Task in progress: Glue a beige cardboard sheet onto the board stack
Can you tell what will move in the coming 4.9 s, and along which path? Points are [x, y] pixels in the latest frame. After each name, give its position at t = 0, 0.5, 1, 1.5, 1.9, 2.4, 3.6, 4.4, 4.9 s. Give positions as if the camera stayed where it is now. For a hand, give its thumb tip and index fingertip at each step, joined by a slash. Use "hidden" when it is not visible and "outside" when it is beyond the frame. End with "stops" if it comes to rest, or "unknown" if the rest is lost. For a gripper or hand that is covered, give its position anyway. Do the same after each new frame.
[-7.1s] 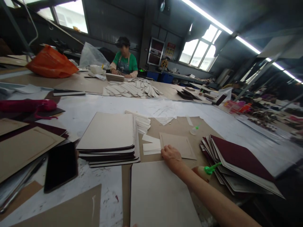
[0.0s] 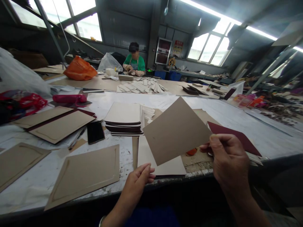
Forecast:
beige cardboard sheet: [177, 131] [168, 140] [162, 151] [160, 154] stops
left hand: [152, 166]/[152, 165] [148, 161]/[144, 160] [143, 162]/[139, 161] [143, 164]/[140, 164] [143, 164]/[140, 165] [143, 166]/[140, 166] [143, 168]/[140, 166] [141, 169]/[141, 165] [141, 172]/[141, 165]
right hand: [210, 136]/[211, 139] [195, 148]/[196, 151] [185, 163]/[186, 170] [183, 165]/[185, 174] stops

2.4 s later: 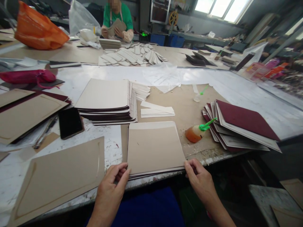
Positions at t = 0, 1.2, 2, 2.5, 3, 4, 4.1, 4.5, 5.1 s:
left hand: [130, 170]/[128, 167] [131, 172]/[129, 167] [128, 173]/[130, 167] [129, 176]/[129, 166] unknown

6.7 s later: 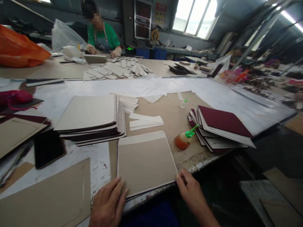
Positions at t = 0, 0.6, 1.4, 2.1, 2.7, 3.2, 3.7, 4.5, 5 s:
left hand: [125, 193]/[124, 181] [135, 189]/[147, 177] [144, 189]/[149, 177] [142, 189]/[147, 177] [128, 174]/[119, 159] [127, 174]/[120, 159] [125, 174]/[121, 159] stops
right hand: [177, 173]/[180, 183] [178, 174]/[181, 183] [180, 164]/[184, 174] [146, 156]/[150, 140] [163, 147]/[167, 139] [168, 146]/[167, 139] stops

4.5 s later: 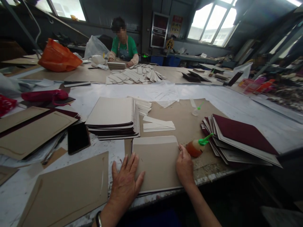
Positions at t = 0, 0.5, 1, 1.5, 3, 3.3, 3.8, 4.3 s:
beige cardboard sheet: [157, 165] [156, 166] [155, 165] [156, 165] [156, 168] [152, 172] [149, 177] [148, 176]
white-lined cover board: [157, 161] [157, 161] [157, 161] [157, 161] [157, 163] [153, 166] [150, 170] [149, 170]
left hand: [140, 171]/[139, 157] [139, 172]/[138, 157] [140, 171]/[139, 155] [141, 170]/[139, 155] [123, 164]/[119, 154] [124, 170]/[131, 164] [120, 176]/[125, 169] [119, 174]/[123, 170]
right hand: [181, 153]/[179, 145] [179, 153]/[177, 145] [177, 152]/[179, 142] [176, 152]/[177, 145] [176, 154]/[173, 152] [174, 160]/[173, 156] [171, 164]/[172, 159] [172, 162]/[170, 155]

